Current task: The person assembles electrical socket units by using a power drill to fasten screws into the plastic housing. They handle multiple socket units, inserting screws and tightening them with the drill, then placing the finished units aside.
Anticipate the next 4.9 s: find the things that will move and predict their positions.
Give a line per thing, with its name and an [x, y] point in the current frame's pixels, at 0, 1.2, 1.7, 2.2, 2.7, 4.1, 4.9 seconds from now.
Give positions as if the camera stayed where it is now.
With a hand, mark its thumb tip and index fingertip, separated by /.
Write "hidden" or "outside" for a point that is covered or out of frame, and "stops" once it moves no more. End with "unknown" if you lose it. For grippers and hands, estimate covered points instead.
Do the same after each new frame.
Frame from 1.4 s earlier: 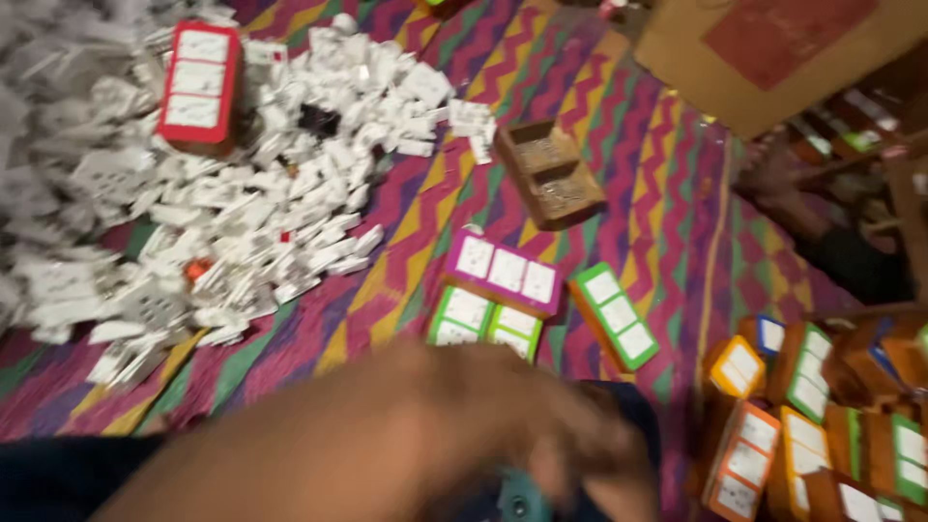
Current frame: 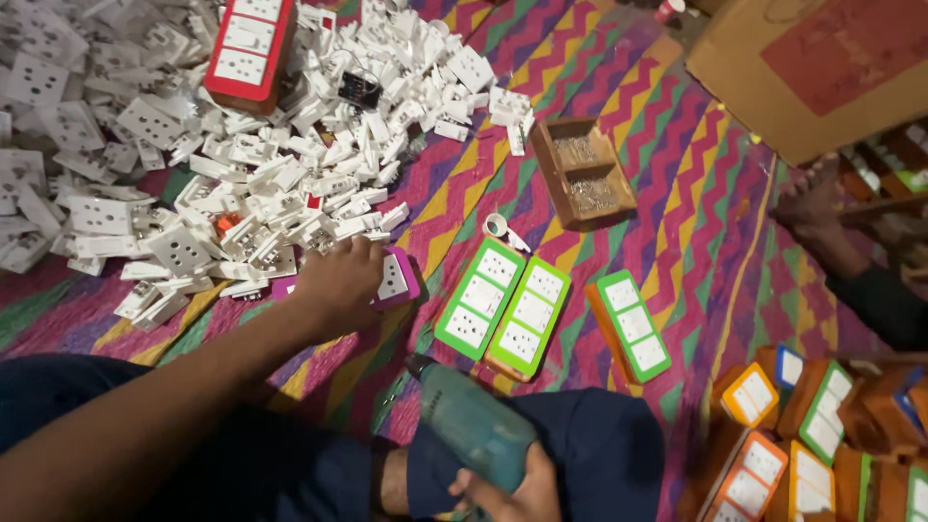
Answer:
teal power drill: [476, 428] [539, 430] [532, 428] [509, 434] [500, 428] [524, 438] [518, 428]
purple socket faceplate: [351, 284] [380, 355] [380, 362] [368, 348] [356, 356] [372, 371] [369, 370]
left hand: [380, 327]/[368, 256] [415, 356]/[429, 318] [418, 353]/[423, 317] [406, 339]/[407, 312] [399, 335]/[396, 313] [429, 330]/[421, 326] [431, 314]/[416, 324]
right hand: [466, 474]/[485, 421] [542, 482]/[535, 422] [535, 477]/[533, 424] [503, 481]/[513, 433] [493, 473]/[503, 435] [530, 488]/[532, 436] [523, 471]/[518, 426]

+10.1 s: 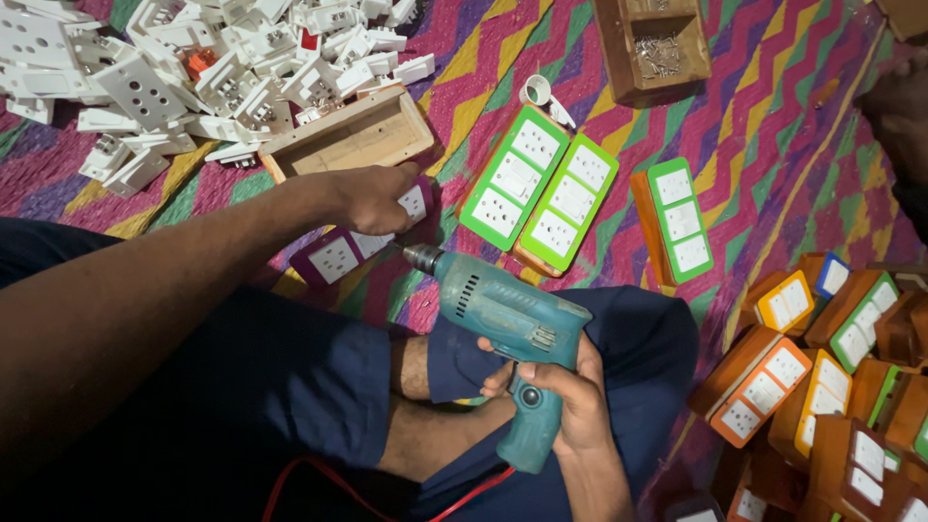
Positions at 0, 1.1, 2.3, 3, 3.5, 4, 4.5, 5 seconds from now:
teal power drill: [513, 313] [498, 331] [528, 333] [511, 329] [510, 330] [501, 329] [481, 334] [482, 336]
left hand: [402, 220]/[401, 192] [389, 242]/[391, 192] [347, 258]/[349, 228] [359, 250]/[364, 221] [362, 251]/[364, 223] [353, 241]/[357, 224] [341, 237]/[363, 225] [341, 223]/[358, 218]
right hand: [530, 369]/[513, 314] [503, 388]/[508, 336] [541, 402]/[530, 331] [524, 394]/[512, 331] [519, 386]/[513, 331] [506, 385]/[513, 337] [481, 391]/[509, 312] [491, 390]/[509, 323]

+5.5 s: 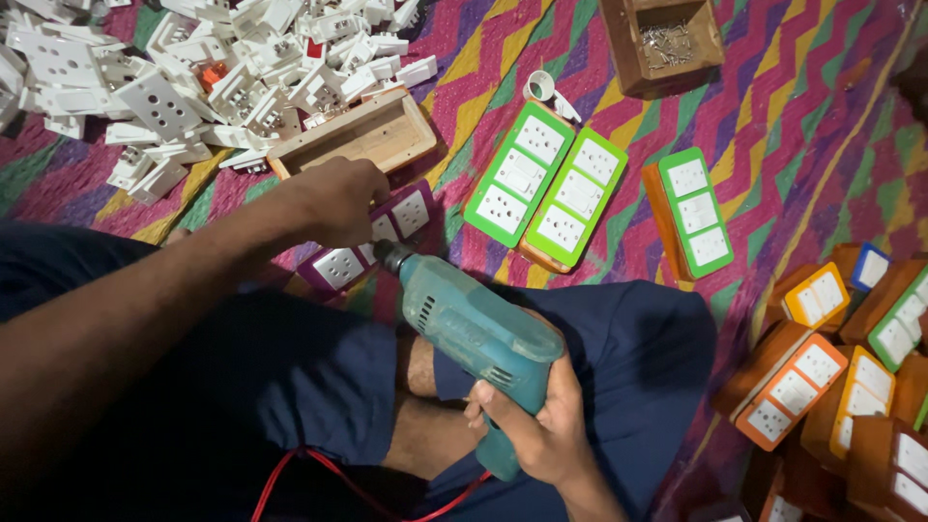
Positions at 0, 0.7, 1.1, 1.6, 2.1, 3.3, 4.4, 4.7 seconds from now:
teal power drill: [481, 334] [485, 341] [511, 342] [503, 335] [497, 334] [499, 335] [523, 321] [522, 318]
purple socket faceplate: [371, 241] [373, 241] [375, 241] [373, 241] [372, 241] [373, 239] [430, 182] [430, 182]
left hand: [362, 227]/[373, 215] [374, 238]/[375, 218] [381, 252]/[381, 218] [370, 257]/[359, 237] [374, 258]/[366, 236] [372, 248]/[362, 239] [406, 242]/[416, 153] [408, 229]/[414, 188]
right hand: [485, 384]/[506, 315] [485, 392]/[509, 323] [519, 391]/[526, 343] [511, 382]/[517, 334] [506, 381]/[510, 335] [506, 384]/[518, 333] [528, 377]/[536, 326] [527, 374]/[536, 323]

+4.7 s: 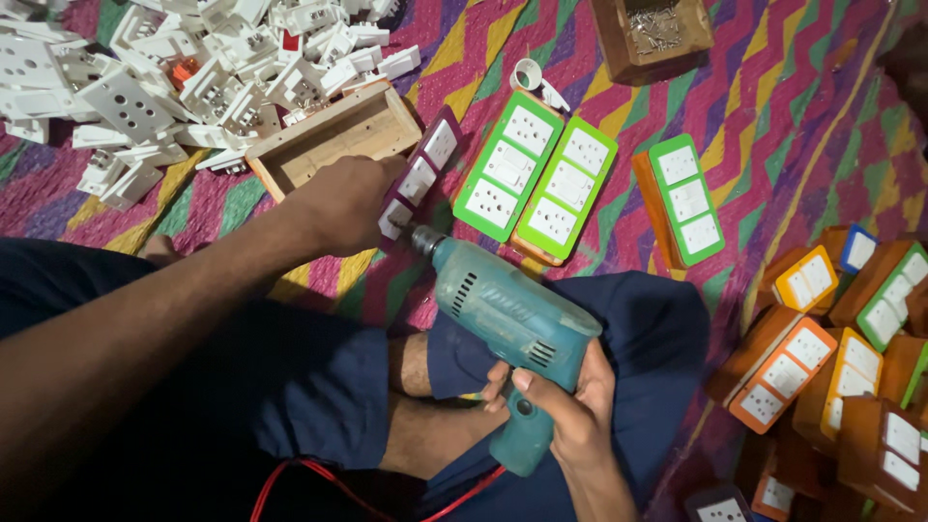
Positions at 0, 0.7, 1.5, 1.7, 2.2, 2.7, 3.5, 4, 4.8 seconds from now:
teal power drill: [516, 316] [523, 321] [515, 320] [527, 319] [552, 316] [549, 311] [557, 339] [539, 355] [539, 355]
purple socket faceplate: [418, 178] [418, 179] [417, 180] [419, 182] [419, 180] [419, 179] [420, 175] [460, 187] [484, 241]
left hand: [396, 227]/[401, 185] [396, 229]/[395, 191] [395, 232]/[394, 191] [393, 229]/[394, 191] [395, 238]/[396, 183] [391, 234]/[391, 185] [401, 215]/[395, 185] [458, 160]/[435, 203] [467, 176]/[436, 258]
right hand: [523, 373]/[530, 320] [520, 360]/[527, 312] [520, 359]/[526, 309] [524, 355]/[523, 308] [538, 362]/[538, 316] [531, 349]/[533, 304] [525, 355]/[534, 308] [579, 325]/[607, 301] [537, 239]/[594, 182]

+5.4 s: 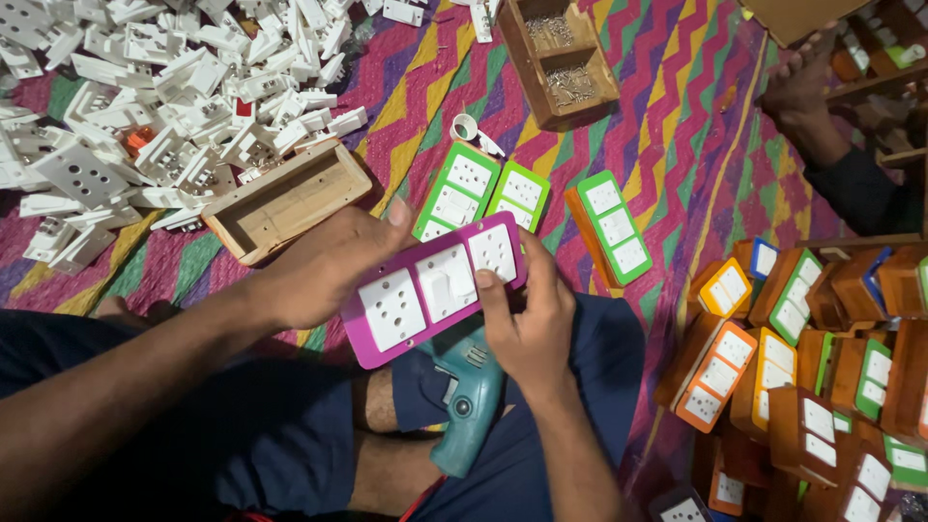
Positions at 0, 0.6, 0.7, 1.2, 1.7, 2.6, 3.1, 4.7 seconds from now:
purple socket faceplate: [436, 286] [437, 287] [440, 288] [441, 274] [444, 275] [327, 178] [303, 187] [766, 401]
wooden socket housing box: [287, 202] [287, 202] [287, 202] [287, 202] [287, 202] [306, 207] [315, 209] [739, 397]
left hand: [402, 211]/[401, 296] [408, 207]/[406, 288] [411, 217]/[412, 298] [406, 203]/[398, 281] [425, 224]/[427, 298] [331, 237]/[289, 162] [319, 246]/[274, 168] unknown
right hand: [476, 273]/[517, 225] [465, 277]/[511, 226] [444, 299]/[516, 230] [410, 316]/[520, 211] [426, 304]/[509, 226] [496, 254]/[493, 234] [503, 261]/[495, 249] [695, 428]/[807, 446]

